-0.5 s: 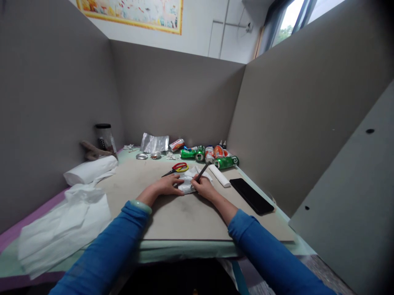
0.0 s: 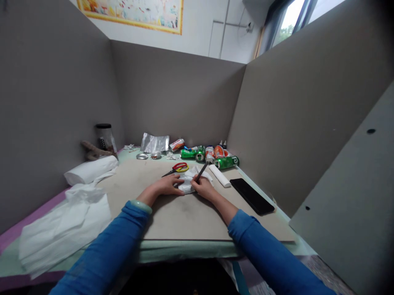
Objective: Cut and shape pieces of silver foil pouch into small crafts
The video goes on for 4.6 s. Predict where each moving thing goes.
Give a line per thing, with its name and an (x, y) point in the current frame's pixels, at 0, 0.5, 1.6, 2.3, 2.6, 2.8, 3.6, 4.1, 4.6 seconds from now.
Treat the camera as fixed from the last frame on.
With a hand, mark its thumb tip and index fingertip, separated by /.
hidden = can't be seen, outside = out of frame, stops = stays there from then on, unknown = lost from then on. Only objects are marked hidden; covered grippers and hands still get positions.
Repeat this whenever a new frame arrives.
left hand: (183, 194)/(184, 181) (183, 195)/(184, 181) (181, 193)/(185, 179) (184, 193)/(188, 193) stops

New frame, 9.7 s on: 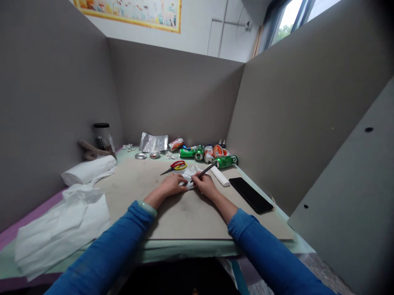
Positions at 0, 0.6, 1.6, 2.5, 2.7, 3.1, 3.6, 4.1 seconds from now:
dark pen: (204, 171) (202, 172) (199, 187) (205, 178) (206, 178) (205, 179) (207, 178) (204, 181)
left hand: (187, 189)/(188, 184) (187, 189)/(187, 183) (186, 188)/(179, 181) (182, 173)/(174, 167) (179, 171)/(171, 169) (181, 179)/(180, 172) (180, 182)/(182, 171) (177, 185)/(182, 170)

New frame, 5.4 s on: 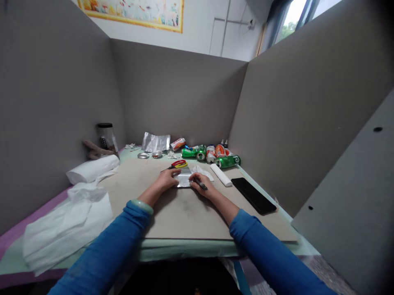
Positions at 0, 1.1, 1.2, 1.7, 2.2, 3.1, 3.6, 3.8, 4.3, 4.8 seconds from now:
dark pen: (200, 184) (198, 187) (197, 184) (201, 169) stops
left hand: (177, 184)/(180, 171) (185, 186)/(185, 180) stops
right hand: (192, 184)/(190, 181) (190, 187)/(190, 183) (190, 185)/(191, 181) (190, 170)/(188, 175) (190, 176)/(190, 182) stops

